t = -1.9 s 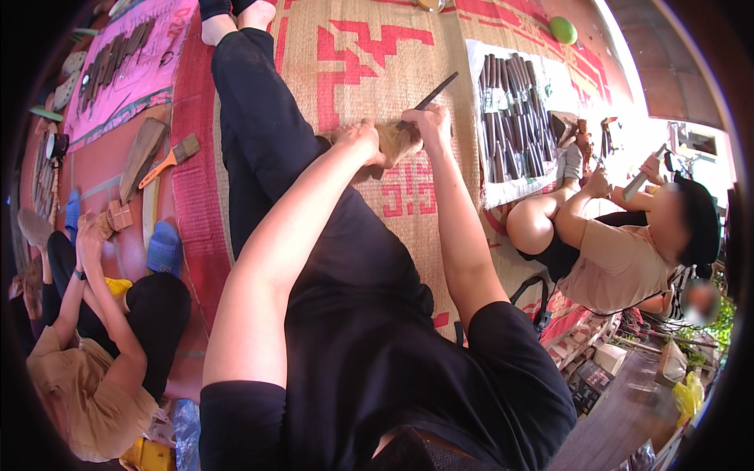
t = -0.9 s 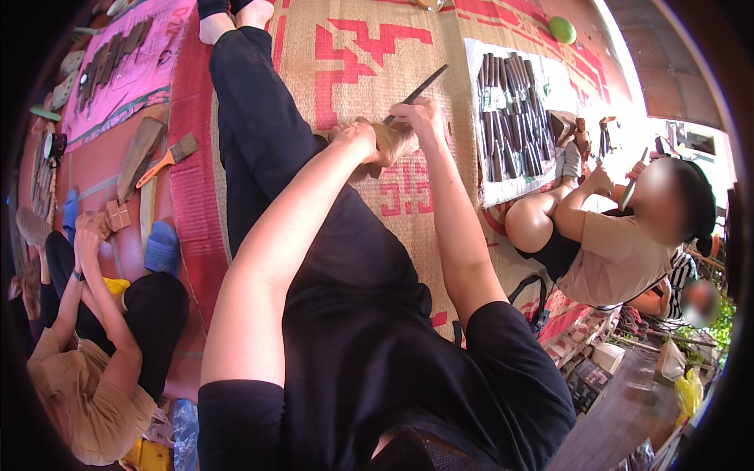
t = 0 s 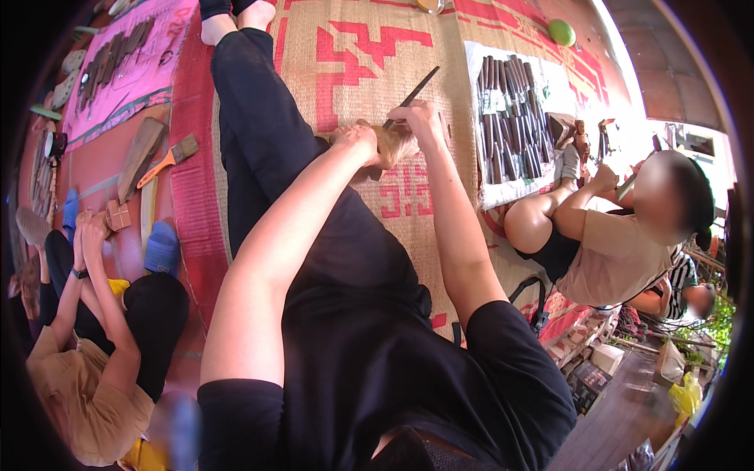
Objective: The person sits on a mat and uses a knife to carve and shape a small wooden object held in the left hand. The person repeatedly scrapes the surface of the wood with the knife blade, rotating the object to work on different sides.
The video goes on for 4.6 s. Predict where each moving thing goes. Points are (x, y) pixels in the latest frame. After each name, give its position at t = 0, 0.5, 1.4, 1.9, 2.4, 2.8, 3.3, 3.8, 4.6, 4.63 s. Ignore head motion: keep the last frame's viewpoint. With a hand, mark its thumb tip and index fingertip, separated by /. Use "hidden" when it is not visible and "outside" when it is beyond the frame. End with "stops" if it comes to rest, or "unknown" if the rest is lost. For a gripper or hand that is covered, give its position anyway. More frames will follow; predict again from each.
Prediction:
long dark metal carving knife: (412, 95) (407, 95) (396, 92) (407, 91) (396, 95) (397, 92) (404, 94) (411, 95) stops

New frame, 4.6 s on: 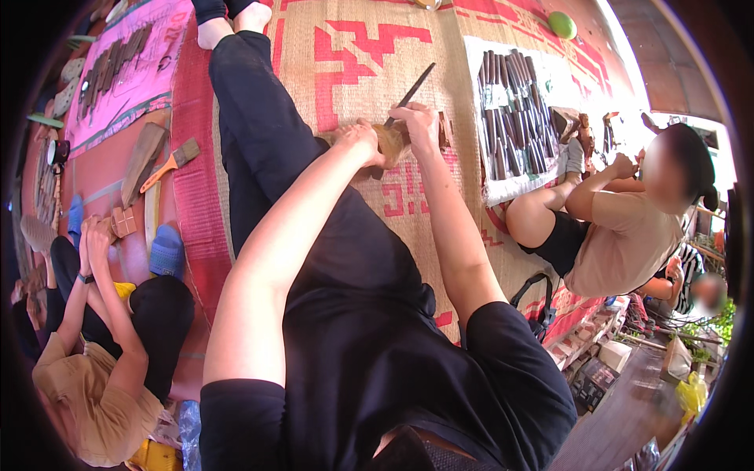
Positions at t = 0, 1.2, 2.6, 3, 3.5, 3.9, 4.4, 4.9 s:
long dark metal carving knife: (411, 93) (413, 100) (472, 128) (474, 135) (469, 152) (465, 151) (460, 151) (455, 148)
left hand: (388, 168)/(358, 118) (388, 170)/(360, 119) (383, 166)/(390, 126) (383, 165)/(394, 129) (384, 155)/(392, 140) (383, 154)/(392, 127) stops
right hand: (395, 114)/(397, 117) (403, 121)/(403, 120) (449, 130)/(453, 136) (449, 141)/(455, 146) (440, 148)/(445, 145) (432, 149)/(436, 147) (426, 149)/(431, 147) (422, 149)/(427, 148)

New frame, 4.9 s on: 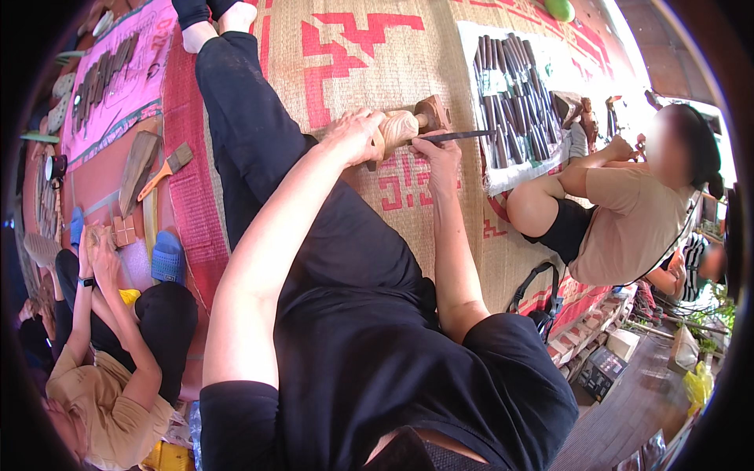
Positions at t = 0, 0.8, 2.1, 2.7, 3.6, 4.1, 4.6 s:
long dark metal carving knife: (450, 137) (442, 126) (440, 138) (434, 132) (432, 130) (436, 140) (434, 139)
left hand: (376, 156)/(379, 118) (377, 163)/(374, 113) (387, 126)/(375, 112) stops
right hand: (416, 139)/(421, 138) (408, 133)/(415, 123) (410, 134)/(413, 135) (405, 129)/(408, 132) (402, 128)/(406, 131) (409, 134)/(410, 137) (408, 134)/(411, 138)

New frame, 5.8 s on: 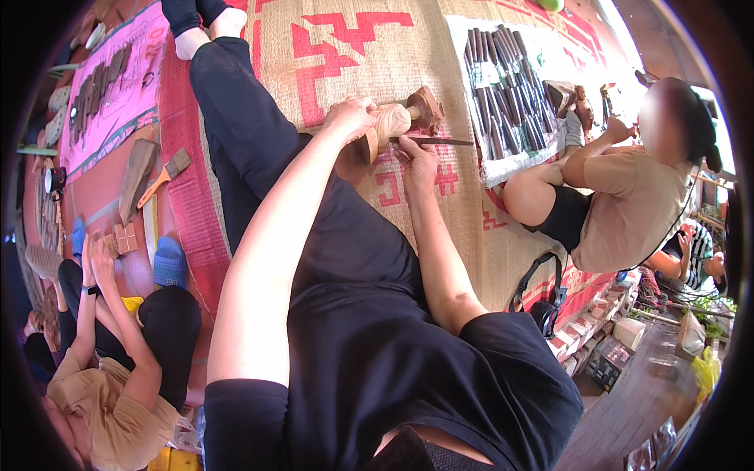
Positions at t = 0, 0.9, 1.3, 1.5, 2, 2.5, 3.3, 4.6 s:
long dark metal carving knife: (434, 140) (430, 135) (434, 131) (430, 129) (433, 122) (427, 119) (437, 111) (428, 94)
right hand: (402, 138)/(407, 137) (398, 131)/(409, 123) (403, 128)/(411, 119) (400, 126)/(408, 120) (403, 119)/(409, 114) (399, 118)/(406, 113) (404, 110)/(408, 111) (398, 104)/(402, 104)

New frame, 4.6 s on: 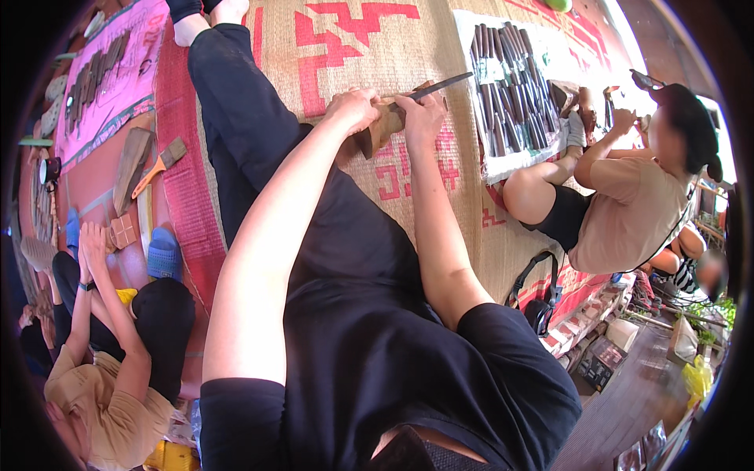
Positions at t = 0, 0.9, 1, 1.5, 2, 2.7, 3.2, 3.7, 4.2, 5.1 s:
long dark metal carving knife: (432, 88) (445, 79) (440, 80) (433, 75) (449, 84) (452, 106) (447, 127) (440, 122) (454, 126) (456, 112)
left hand: (379, 116)/(375, 101) (380, 120)/(377, 101) (380, 119)/(376, 100) (376, 118)/(375, 100) (377, 114)/(378, 102) (377, 114)/(377, 103) (381, 122)/(377, 102) (375, 144)/(374, 104) (374, 137)/(375, 101) (373, 137)/(376, 101)
right hand: (402, 97)/(406, 97) (415, 94)/(420, 93) (411, 93)/(413, 93) (409, 91)/(413, 90) (417, 95)/(417, 94) (415, 106)/(418, 102) (414, 121)/(419, 115) (412, 122)/(418, 117) (420, 120)/(425, 113) (422, 107)/(427, 104)

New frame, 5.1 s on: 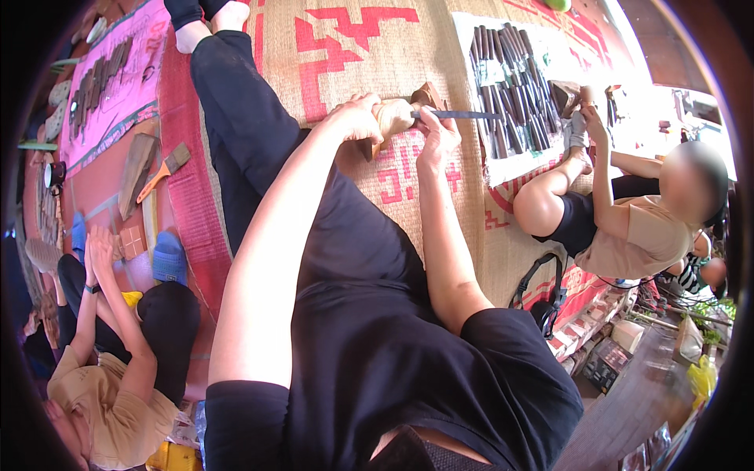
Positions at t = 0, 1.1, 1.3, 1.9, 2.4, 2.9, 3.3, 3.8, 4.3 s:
long dark metal carving knife: (456, 114) (448, 106) (451, 100) (449, 104) (439, 98) (442, 96) (450, 97) (441, 93) (447, 87)

